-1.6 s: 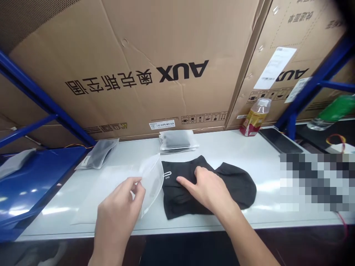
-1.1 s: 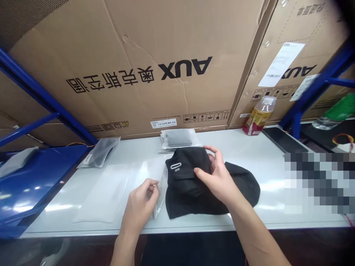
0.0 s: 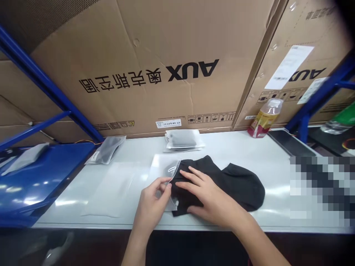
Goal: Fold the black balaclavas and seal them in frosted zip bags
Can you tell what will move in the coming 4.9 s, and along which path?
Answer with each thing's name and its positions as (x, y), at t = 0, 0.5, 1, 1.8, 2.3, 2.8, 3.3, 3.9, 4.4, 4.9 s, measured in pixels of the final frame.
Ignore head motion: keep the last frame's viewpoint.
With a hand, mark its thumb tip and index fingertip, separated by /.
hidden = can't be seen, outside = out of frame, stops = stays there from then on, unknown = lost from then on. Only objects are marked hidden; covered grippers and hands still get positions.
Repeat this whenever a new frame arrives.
frosted zip bag: (164, 177) (164, 177) (164, 173) (165, 173) (168, 169) (173, 168) (185, 179) (190, 175) stops
black balaclava with oval logo: (182, 183) (179, 183) (178, 180) (171, 179) (173, 178) (176, 176) (190, 182) (192, 176) (193, 177) (190, 177)
left hand: (170, 184)/(172, 180) (172, 184)/(171, 172) (168, 183)/(170, 171) (157, 191)/(165, 171) (156, 193)/(169, 171) (165, 189)/(173, 175) (177, 197)/(189, 192) (181, 194)/(187, 188) (179, 196)/(189, 194) (189, 179)/(189, 161)
right hand: (190, 201)/(176, 184) (189, 198)/(173, 180) (181, 187)/(176, 186) (172, 198)/(162, 188) (191, 190)/(174, 174) (185, 174)/(182, 180) (210, 189)/(204, 186) (212, 197)/(207, 190) (218, 186)/(214, 189) (191, 175)/(187, 160)

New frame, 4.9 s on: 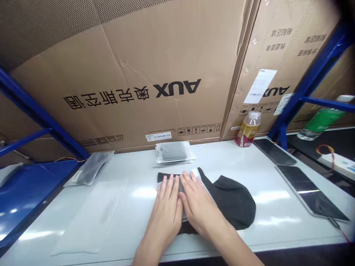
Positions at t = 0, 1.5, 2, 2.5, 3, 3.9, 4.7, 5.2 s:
frosted zip bag: (180, 194) (182, 192) (183, 196) (186, 187) (191, 192) (174, 136) (173, 145) (173, 145)
black balaclava with oval logo: (180, 195) (182, 194) (184, 198) (188, 188) (193, 193) (176, 139) (173, 149) (173, 149)
black balaclava with white lettering: (211, 201) (211, 201) (211, 201) (211, 201) (211, 201) (211, 201) (211, 201) (203, 207)
left hand: (180, 198)/(180, 177) (181, 193)/(182, 176) (191, 217)/(193, 189) (187, 205)/(197, 190) (194, 208)/(206, 207) (179, 147)/(187, 135) (204, 205)/(203, 182) (194, 219)/(194, 191)
right hand: (182, 193)/(178, 176) (185, 189)/(182, 175) (201, 193)/(193, 178) (227, 202)/(214, 188) (220, 206)/(210, 207) (229, 205)/(219, 191) (237, 187)/(236, 178) (235, 215)/(227, 199)

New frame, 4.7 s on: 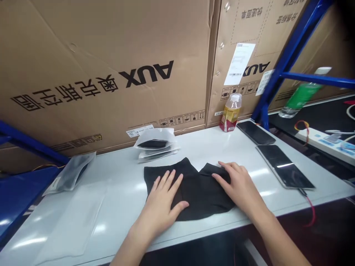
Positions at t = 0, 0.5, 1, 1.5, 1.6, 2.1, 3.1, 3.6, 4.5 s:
black balaclava with white lettering: (191, 191) (183, 198) (184, 201) (177, 206) (178, 206) (178, 206) (182, 220) (180, 205) (187, 212)
left hand: (184, 195)/(183, 173) (175, 211)/(175, 184) (175, 213)/(175, 187) (152, 187)/(156, 175) (147, 182)/(150, 174) (141, 183)/(144, 184) (144, 246)/(153, 240) (182, 218)/(183, 201) (189, 211)/(194, 198)
right hand: (217, 174)/(216, 164) (213, 201)/(205, 188) (203, 174)/(206, 176) (214, 197)/(211, 200) (203, 178)/(202, 182) (177, 173)/(170, 166) (220, 228)/(211, 221) (204, 203)/(192, 191) (215, 206)/(225, 203)

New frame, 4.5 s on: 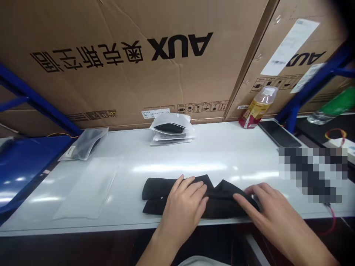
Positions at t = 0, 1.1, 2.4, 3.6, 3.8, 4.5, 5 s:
black balaclava with white lettering: (201, 198) (187, 187) (176, 188) (178, 187) (178, 187) (180, 187) (179, 216)
frosted zip bag: (88, 189) (88, 189) (88, 189) (109, 194) (118, 197) (127, 205) (134, 191)
left hand: (205, 197)/(210, 186) (186, 196)/(196, 179) (168, 185)/(172, 164) (128, 201)/(122, 198) (126, 212)/(127, 211) (119, 208)/(119, 211) (147, 199)/(145, 205)
right hand: (232, 197)/(241, 196) (194, 193)/(195, 168) (175, 184)/(171, 166) (185, 210)/(172, 200) (172, 213)/(158, 208) (162, 222)/(156, 219) (192, 225)/(173, 199)

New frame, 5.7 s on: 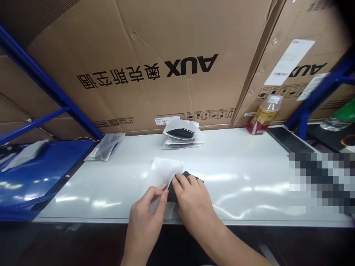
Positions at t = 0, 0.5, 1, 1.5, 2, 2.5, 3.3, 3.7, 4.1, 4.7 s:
black balaclava with white lettering: (182, 194) (169, 199) (162, 200) (158, 195) (159, 189) (157, 180) (156, 175) (157, 175) (155, 177) (158, 175)
frosted zip bag: (163, 186) (152, 200) (152, 192) (147, 184) (152, 183) (152, 181) (153, 177) (153, 178) (151, 180) (155, 178)
left hand: (168, 191)/(167, 201) (154, 198)/(155, 177) (154, 198)/(158, 175) (157, 211)/(159, 188) (158, 207)/(159, 187) (146, 204)/(158, 194) (150, 195)/(159, 191) (135, 206)/(145, 200) (136, 204)/(140, 200) (137, 207)/(144, 205)
right hand: (181, 198)/(172, 183) (171, 219)/(161, 199) (167, 217)/(156, 190) (173, 196)/(164, 192) (165, 202)/(166, 189) (177, 183)/(174, 187) (178, 175)/(174, 180) (177, 183)/(171, 178) (178, 184)/(168, 179) (142, 213)/(149, 216)

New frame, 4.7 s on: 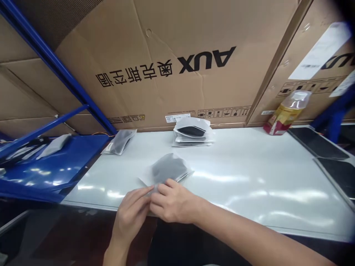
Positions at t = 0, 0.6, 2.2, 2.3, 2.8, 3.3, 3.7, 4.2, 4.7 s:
black balaclava with white lettering: (169, 171) (167, 174) hidden (201, 164) (193, 119) stops
frosted zip bag: (166, 173) (164, 177) hidden (199, 166) (192, 118) stops
right hand: (154, 205)/(160, 209) (204, 161)/(205, 168) (235, 188)/(230, 171) (234, 188)/(230, 171) (237, 188)/(230, 172) (210, 192)/(207, 171) (211, 193)/(206, 173) (211, 194)/(206, 173) (211, 194)/(204, 176)

